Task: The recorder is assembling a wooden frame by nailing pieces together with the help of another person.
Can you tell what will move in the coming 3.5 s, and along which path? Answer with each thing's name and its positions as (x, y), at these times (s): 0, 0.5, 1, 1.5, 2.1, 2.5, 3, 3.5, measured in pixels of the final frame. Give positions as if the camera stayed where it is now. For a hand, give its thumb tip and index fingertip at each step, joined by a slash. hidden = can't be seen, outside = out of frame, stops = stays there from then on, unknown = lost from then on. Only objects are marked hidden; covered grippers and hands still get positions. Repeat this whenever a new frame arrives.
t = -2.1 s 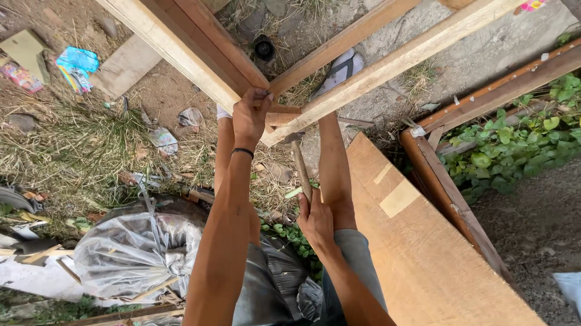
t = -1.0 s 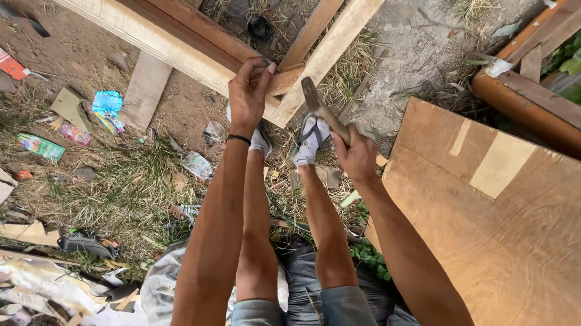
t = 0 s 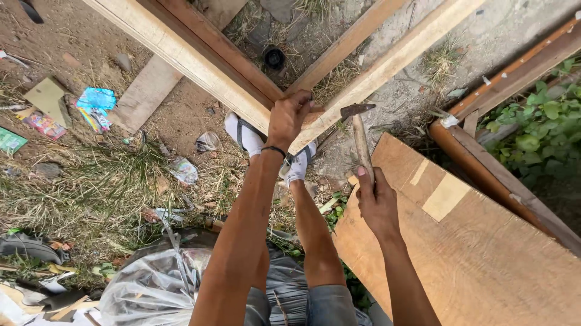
hammer with wooden handle: (361, 141) (338, 77) (342, 69) (334, 84) (332, 96) (342, 110) (374, 48) (357, 21)
left hand: (313, 101)/(311, 96) (313, 100)/(310, 97) (313, 101)/(311, 98) (189, 37)/(145, 50) (183, 39)/(130, 45) (189, 30)/(155, 46) (198, 39)/(187, 60) (195, 37)/(180, 57)
right hand: (361, 167)/(359, 180) (355, 102)/(370, 110) (359, 94)/(374, 103) (357, 105)/(369, 113) (352, 117)/(365, 124) (354, 128)/(369, 133) (381, 106)/(387, 101) (370, 69)/(378, 75)

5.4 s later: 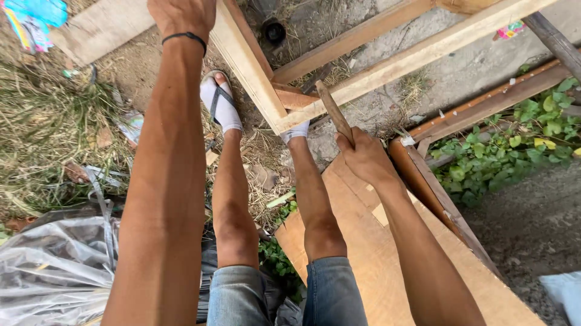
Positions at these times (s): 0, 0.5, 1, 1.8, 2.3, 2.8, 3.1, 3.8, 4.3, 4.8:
hammer with wooden handle: (333, 110) (312, 192) (297, 235) (281, 274) (278, 279) (268, 281) (276, 282) (329, 159) (368, 123) (356, 115)
metal nail: hidden (277, 205) (277, 240) (258, 271) (248, 288) (251, 296) (259, 286) (197, 55) (158, 118) (116, 187)
left hand: outside/(202, 4) (278, 195)/(287, 184) (279, 238)/(282, 223) (258, 269)/(256, 266) (250, 292)/(247, 284) (252, 301)/(245, 299) (261, 285)/(255, 288) (192, 41)/(202, 57) (98, 177)/(112, 174) (105, 195)/(126, 189)
right hand: (342, 139)/(353, 143) (289, 216)/(290, 214) (282, 253)/(283, 251) (269, 289)/(269, 285) (266, 296)/(261, 291) (256, 296)/(249, 292) (267, 290)/(261, 287) (307, 184)/(314, 175) (355, 151)/(368, 130) (333, 141)/(354, 126)

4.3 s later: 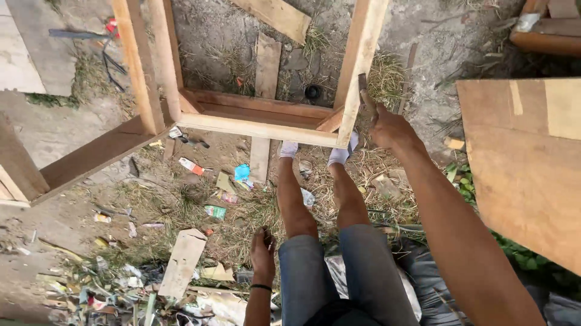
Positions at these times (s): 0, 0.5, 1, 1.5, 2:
hammer with wooden handle: (369, 102) (360, 104) (347, 107) (239, 132) (105, 76)
metal nail: (247, 197) (249, 230) hidden hidden hidden
left hand: (260, 232)/(266, 228) (243, 234)/(256, 230) (197, 220)/(206, 215) (98, 191)/(105, 181) (165, 246)/(170, 235)
right hand: (373, 128)/(379, 103) (359, 133)/(369, 109) (345, 129)/(354, 105) (239, 146)/(247, 126) (99, 84)/(100, 60)

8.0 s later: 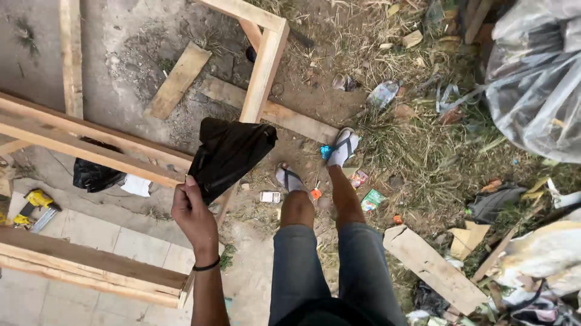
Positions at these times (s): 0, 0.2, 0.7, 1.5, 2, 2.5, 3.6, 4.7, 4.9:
black plastic bag: (231, 154) (197, 100) (199, 77) (191, 84) (213, 89) (222, 104) (214, 97) stops
metal nail: hidden hidden hidden hidden hidden hidden (193, 91) (255, 35) (256, 29)
left hand: (190, 185)/(201, 203) (174, 121)/(184, 139) (193, 89)/(197, 100) (217, 77)/(219, 79) (238, 76)/(240, 82) (214, 98)/(211, 98) (190, 91)/(189, 96) (263, 33)/(261, 34) (261, 26)/(250, 28)

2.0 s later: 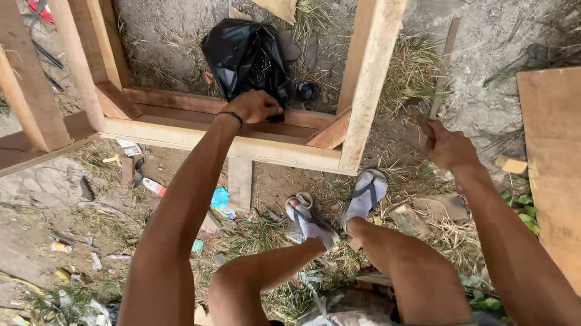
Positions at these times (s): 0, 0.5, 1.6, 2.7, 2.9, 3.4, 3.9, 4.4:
hammer with wooden handle: (423, 122) (411, 129) (400, 134) (403, 133) (406, 137) (408, 136) (412, 138) (412, 140)
black plastic bag: (247, 62) (233, 64) (234, 77) stops
metal nail: hidden hidden (230, 35) (330, 178) (339, 174) (340, 176) (344, 169) (340, 184)
left hand: (276, 106)/(270, 105) (237, 50)/(237, 43) (228, 32)/(219, 29) (335, 187)/(333, 178) (344, 179)/(338, 167) (344, 178)/(338, 167) (343, 173)/(347, 166) (337, 183)/(341, 170)
right hand: (432, 143)/(435, 125) (416, 150)/(420, 129) (401, 151)/(413, 132) (407, 146)/(404, 137) (411, 151)/(408, 141) (412, 151)/(406, 138) (413, 153)/(410, 141) (415, 153)/(407, 145)

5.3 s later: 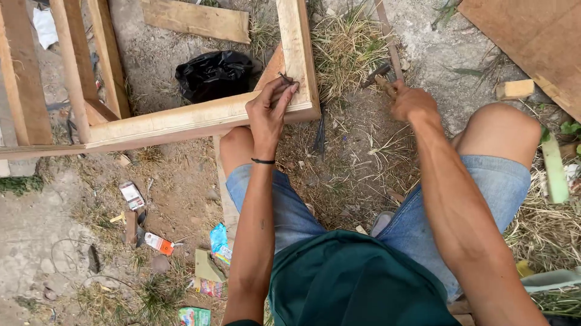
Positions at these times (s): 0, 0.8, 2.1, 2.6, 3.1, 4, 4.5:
hammer with wooden handle: (385, 84) (384, 87) (325, 95) (340, 84) (323, 101) (455, 43) (324, 103)
metal nail: (285, 78) (292, 83) (303, 85) (303, 83) (302, 88) hidden hidden
left hand: (291, 90)/(286, 80) (297, 91)/(292, 82) (301, 95)/(300, 85) (301, 96)/(300, 86) (299, 95)/(298, 85) (248, 87)/(243, 100) (247, 85)/(244, 95)
right hand: (399, 109)/(396, 85) (393, 101)/(402, 82) (341, 126)/(358, 118) (346, 121)/(359, 117) (339, 131)/(354, 124) (378, 135)/(382, 127) (345, 140)/(361, 137)

